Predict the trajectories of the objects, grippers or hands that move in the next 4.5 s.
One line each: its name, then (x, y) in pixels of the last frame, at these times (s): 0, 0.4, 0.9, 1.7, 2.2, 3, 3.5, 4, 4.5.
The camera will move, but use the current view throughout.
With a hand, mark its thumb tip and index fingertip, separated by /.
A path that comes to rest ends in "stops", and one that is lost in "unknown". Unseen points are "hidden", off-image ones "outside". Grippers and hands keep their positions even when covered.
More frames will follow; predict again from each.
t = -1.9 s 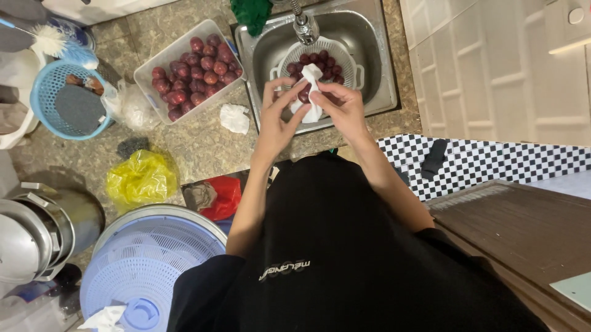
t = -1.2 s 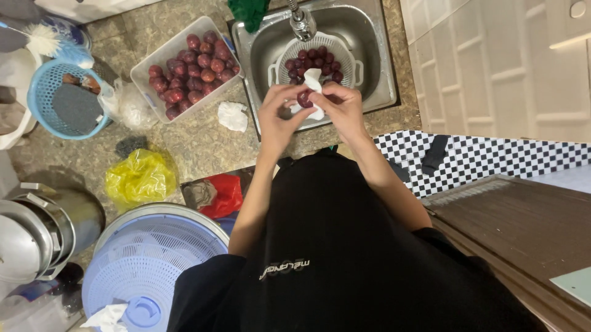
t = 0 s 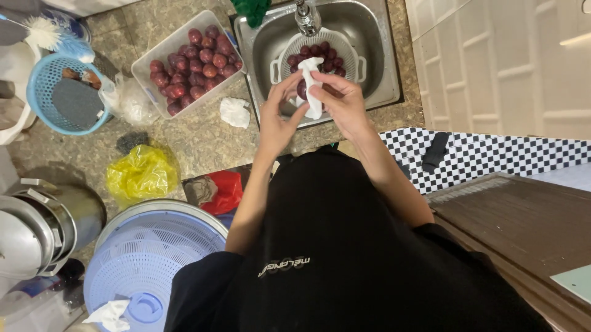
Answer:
white paper tissue: (312, 86) (311, 83) (317, 100) (312, 85) (316, 91) (309, 74) (326, 67) (317, 75) (312, 81)
dark red plum: (302, 89) (303, 91) (304, 96) (304, 90) (305, 94) (288, 84) (291, 85) (283, 107) (288, 106)
left hand: (311, 104)/(299, 71) (303, 104)/(301, 79) (303, 109)/(297, 86) (303, 102)/(296, 77) (304, 105)/(298, 77) (274, 86)/(288, 82) (277, 86)/(289, 73) (304, 93)/(297, 84) (306, 92)/(305, 85)
right hand: (315, 87)/(312, 74) (316, 83)/(312, 73) (317, 83)/(312, 85) (315, 88)/(311, 77) (317, 90)/(312, 80) (312, 79)/(309, 66) (343, 63)/(335, 44) (331, 72)/(331, 48) (323, 80)/(323, 53)

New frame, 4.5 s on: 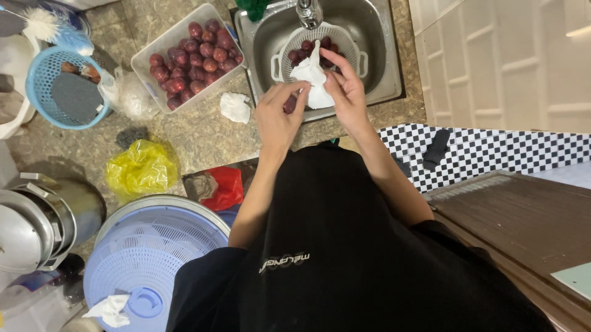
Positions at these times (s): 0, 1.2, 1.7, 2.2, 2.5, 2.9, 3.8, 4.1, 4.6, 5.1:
white paper tissue: (313, 78) (287, 88) (276, 97) (274, 115) (267, 108) (285, 110) (280, 112) (267, 114) (267, 110) (273, 86)
dark red plum: (289, 104) (272, 101) (262, 104) (195, 86) hidden hidden hidden hidden hidden hidden
dark red plum: hidden hidden hidden hidden hidden hidden hidden hidden (303, 71) (281, 96)
left hand: (307, 90)/(306, 83) (290, 105)/(272, 90) (268, 110)/(258, 97) (214, 85)/(194, 73) (176, 64)/(157, 50) (272, 88)/(278, 83) (278, 104)/(277, 99) (269, 110)/(265, 102) (266, 107)/(266, 105) (277, 94)/(268, 91)
right hand: (323, 78)/(324, 51) (297, 95)/(293, 78) (279, 101)/(274, 91) (276, 113)/(272, 106) (269, 108)/(264, 99) (286, 106)/(285, 97) (335, 74)/(332, 66) (335, 72)/(333, 71) (302, 80)/(298, 66) (283, 106)/(277, 87)

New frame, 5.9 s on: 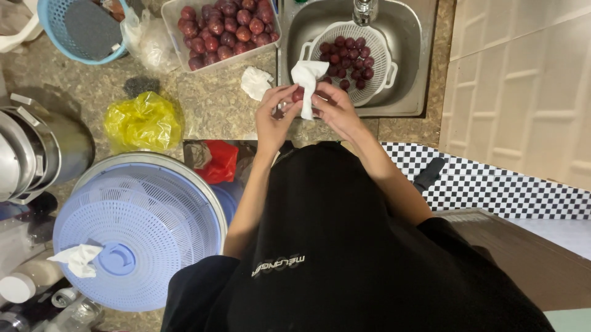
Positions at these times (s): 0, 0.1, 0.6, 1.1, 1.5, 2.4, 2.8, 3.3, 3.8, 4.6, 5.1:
white paper tissue: (307, 81) (309, 81) (317, 89) (314, 89) (307, 92) (319, 91) (316, 91) (314, 89) (308, 85) (310, 85) (309, 91)
dark red plum: (298, 94) (299, 93) (307, 99) (307, 96) (308, 96) (311, 97) (308, 96) (303, 96) (307, 96) hidden hidden
left hand: (302, 104)/(296, 86) (304, 102)/(290, 80) (308, 109)/(308, 86) (301, 97)/(300, 82) (306, 104)/(307, 88) (306, 104)/(306, 87) (304, 100)/(305, 82) (304, 102)/(301, 82) (306, 100)/(308, 83) (298, 94)/(305, 83) (300, 94)/(307, 77)
right hand: (312, 97)/(305, 88) (314, 97)/(306, 85) (317, 96)/(311, 87) (318, 97)/(319, 92) (316, 100)/(314, 93) (321, 89)/(322, 86) (318, 95)/(319, 83) (316, 90)/(314, 83) (313, 87)/(311, 77) (318, 92)/(316, 80) (317, 96)/(315, 86)

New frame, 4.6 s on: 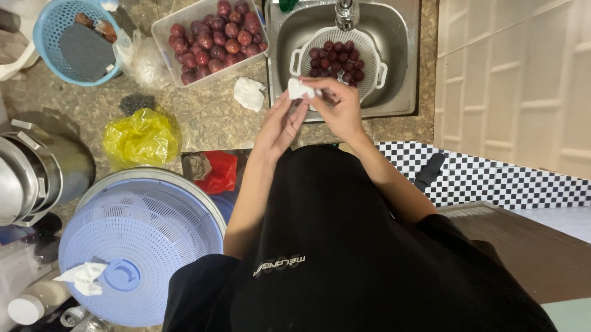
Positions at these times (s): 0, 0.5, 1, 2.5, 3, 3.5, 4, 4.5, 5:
dark red plum: hidden hidden (300, 93) (294, 87) (291, 88) (287, 89) (296, 94) (291, 85) (284, 90)
left hand: (290, 98)/(296, 87) (291, 99)/(297, 82) (296, 100)/(297, 82) (295, 97)/(294, 74) (297, 97)/(293, 78) (297, 99)/(283, 73) (293, 104)/(280, 83) (280, 92)/(284, 75) (285, 97)/(285, 82)

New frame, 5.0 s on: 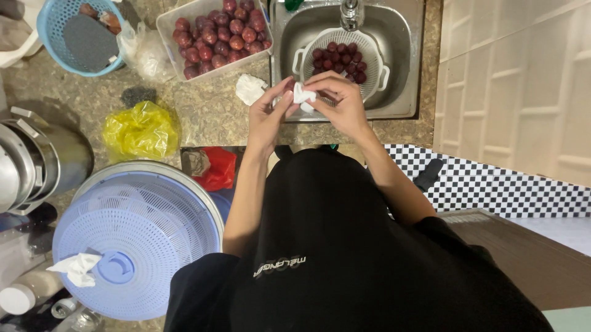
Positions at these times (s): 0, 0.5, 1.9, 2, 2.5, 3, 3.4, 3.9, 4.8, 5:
white paper tissue: (304, 96) (298, 107) (367, 135) (375, 136) (376, 132) (363, 92) (324, 82) (326, 81) (325, 83) (328, 76)
dark red plum: hidden hidden hidden (324, 82) (319, 84) (335, 86) (307, 80) (306, 81) (312, 77) (315, 79)
left hand: (290, 95)/(290, 80) (270, 96)/(278, 87) (324, 93)/(329, 91) (325, 94)/(328, 87) (324, 94)/(323, 84) (327, 88)/(332, 77) (305, 87)/(306, 77) (307, 90)/(304, 67) (317, 90)/(310, 62) (319, 90)/(312, 64)
right hand: (309, 100)/(305, 87) (302, 107)/(294, 95) (368, 143)/(371, 128) (378, 143)/(378, 128) (379, 135)/(382, 119) (358, 97)/(368, 84) (321, 87)/(326, 82) (321, 82)/(325, 73) (328, 91)/(321, 76) (325, 83)/(321, 67)

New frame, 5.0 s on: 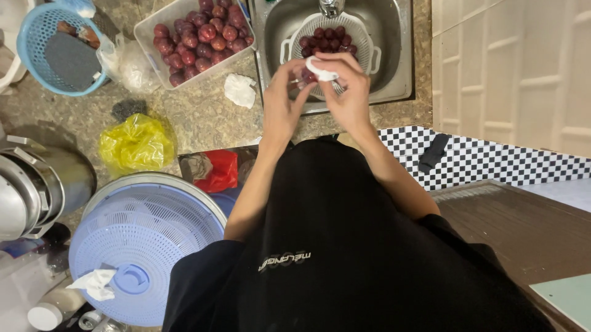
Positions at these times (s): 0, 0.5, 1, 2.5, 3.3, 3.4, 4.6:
white paper tissue: (320, 70) (318, 76) (304, 80) (312, 78) (316, 70) (317, 67) (318, 66)
dark red plum: (307, 76) (296, 69) (294, 71) (291, 71) (297, 78) (299, 74) (301, 74)
left hand: (313, 86)/(303, 60) (299, 80)/(291, 59) (301, 82)/(287, 57) (291, 79)/(290, 61) (294, 87)/(289, 63) (294, 84)/(293, 62) (298, 82)/(297, 60)
right hand: (318, 78)/(312, 62) (313, 79)/(310, 69) (307, 93)/(300, 83) (308, 81)/(303, 71) (308, 72)/(303, 62) (309, 69)/(304, 59) (311, 67)/(307, 58)

